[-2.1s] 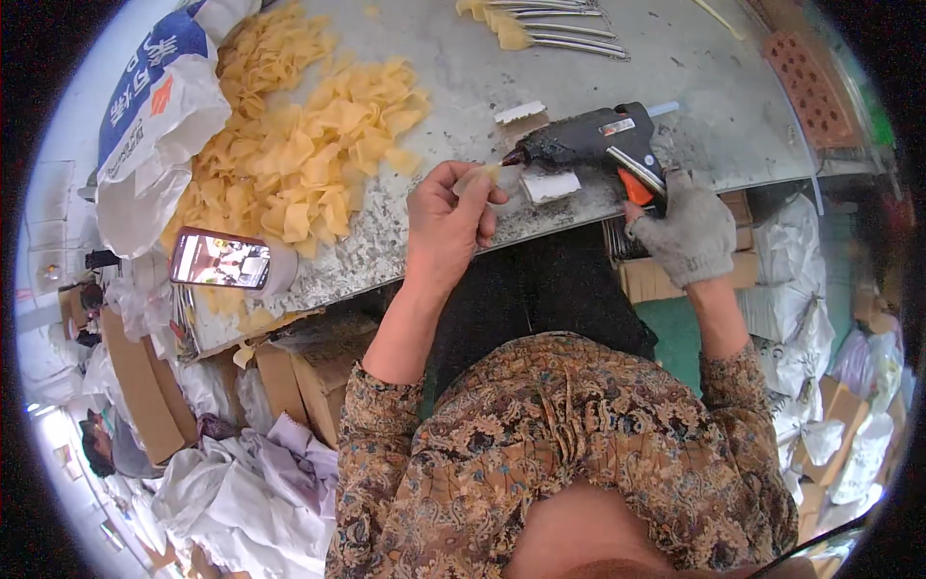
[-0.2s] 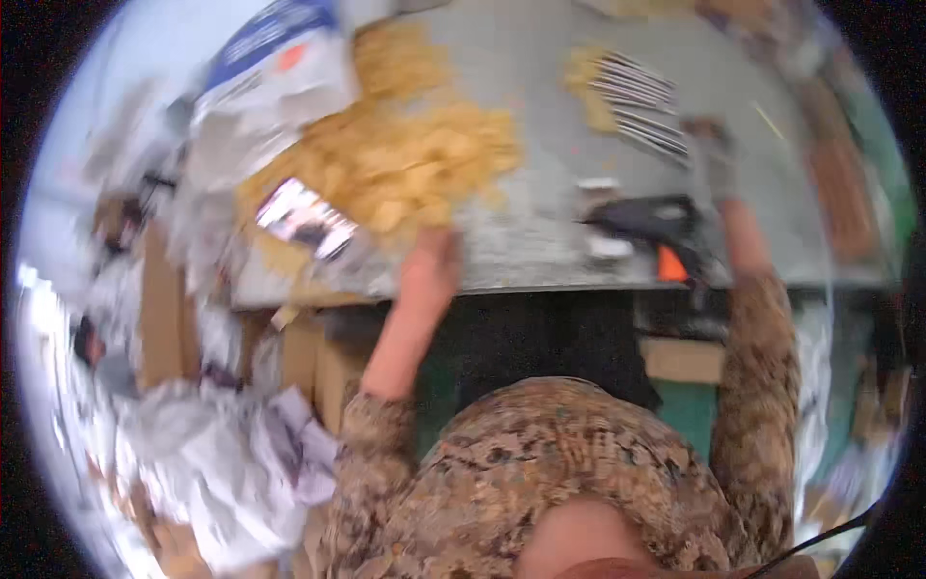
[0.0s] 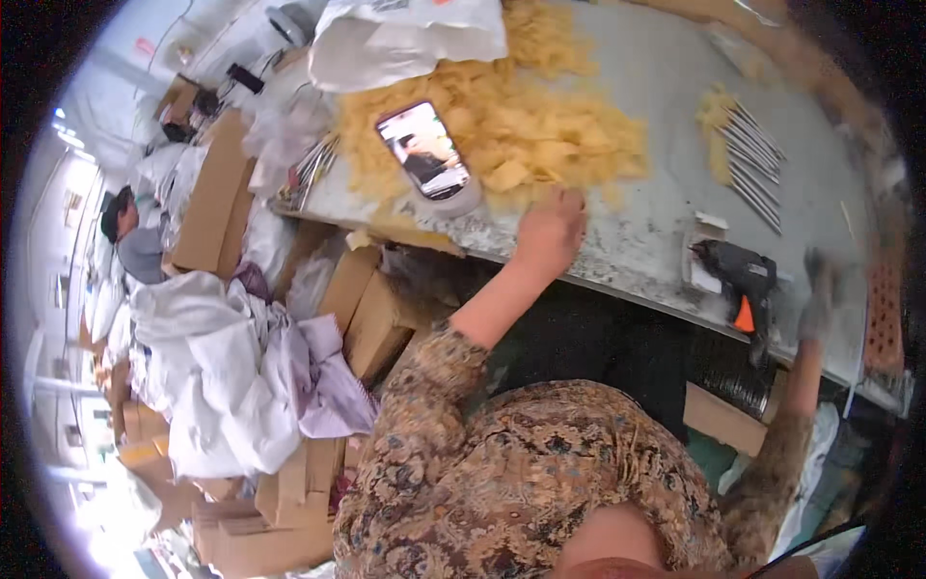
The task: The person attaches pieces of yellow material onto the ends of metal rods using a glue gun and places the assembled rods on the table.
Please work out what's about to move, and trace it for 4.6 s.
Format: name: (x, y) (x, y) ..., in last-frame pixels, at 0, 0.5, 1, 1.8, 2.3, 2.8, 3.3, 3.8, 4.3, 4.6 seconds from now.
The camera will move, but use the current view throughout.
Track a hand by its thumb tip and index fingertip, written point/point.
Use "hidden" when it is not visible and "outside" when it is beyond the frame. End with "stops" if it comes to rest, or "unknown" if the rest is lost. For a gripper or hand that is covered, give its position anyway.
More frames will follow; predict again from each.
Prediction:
silver metal rod: hidden hidden hidden (752, 306) (750, 307) (737, 309) (685, 307) (671, 328) (746, 202) (752, 206)
yellow material piece: hidden hidden (596, 199) (641, 240) (647, 242) (649, 262) (648, 286) (652, 317) (723, 175) (714, 170)
left hand: (582, 218)/(576, 206) (604, 227)/(598, 203) (603, 219)/(603, 197) (657, 240)/(657, 230) (662, 236)/(660, 233) (657, 252)/(658, 255) (654, 265)/(660, 282) (664, 295)/(666, 319) (611, 214)/(604, 196) (606, 239)/(601, 223)
right hand: (819, 267)/(818, 254) (764, 314)/(772, 302) (754, 318)/(769, 311) (729, 329)/(765, 306) (732, 328)/(766, 307) (746, 340)/(760, 316) (697, 327)/(704, 320) (674, 354)/(685, 335) (767, 209)/(770, 198) (817, 345)/(824, 332)

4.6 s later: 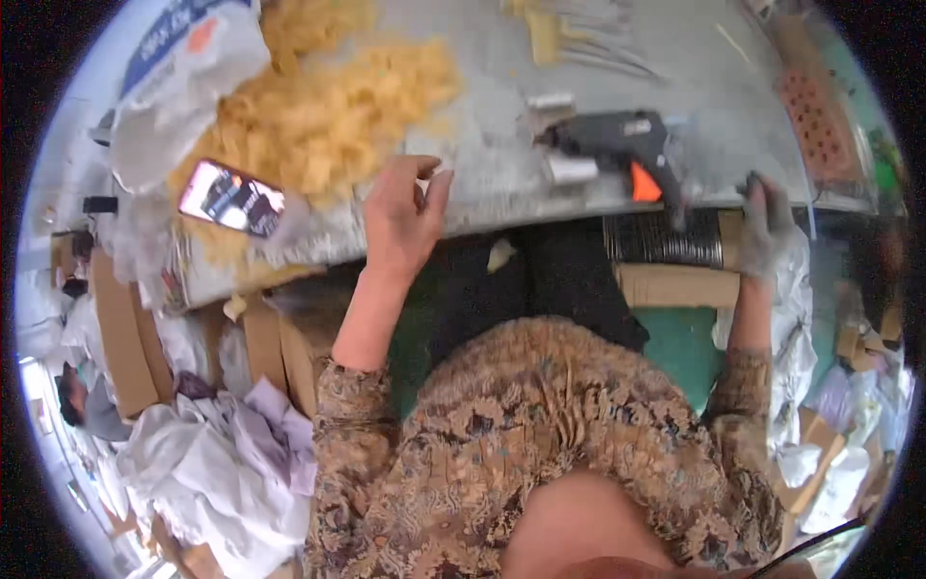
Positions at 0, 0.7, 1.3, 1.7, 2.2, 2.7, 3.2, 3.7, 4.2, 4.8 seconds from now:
left hand: (446, 187)/(433, 173) (554, 272)/(551, 262) (578, 247)/(579, 240) (573, 256)/(582, 242) (580, 256)/(587, 251) (577, 246)/(586, 242) (590, 267)/(591, 258) (584, 263)/(589, 260) (586, 261)/(583, 266) (578, 254)/(576, 268)
right hand: (751, 188)/(754, 171) (623, 263)/(622, 257) (585, 266)/(590, 262) (587, 265)/(593, 260) (596, 263)/(602, 261) (600, 266)/(605, 259) (596, 263)/(604, 258) (595, 260)/(605, 255) (591, 259)/(602, 258) (583, 256)/(590, 254)

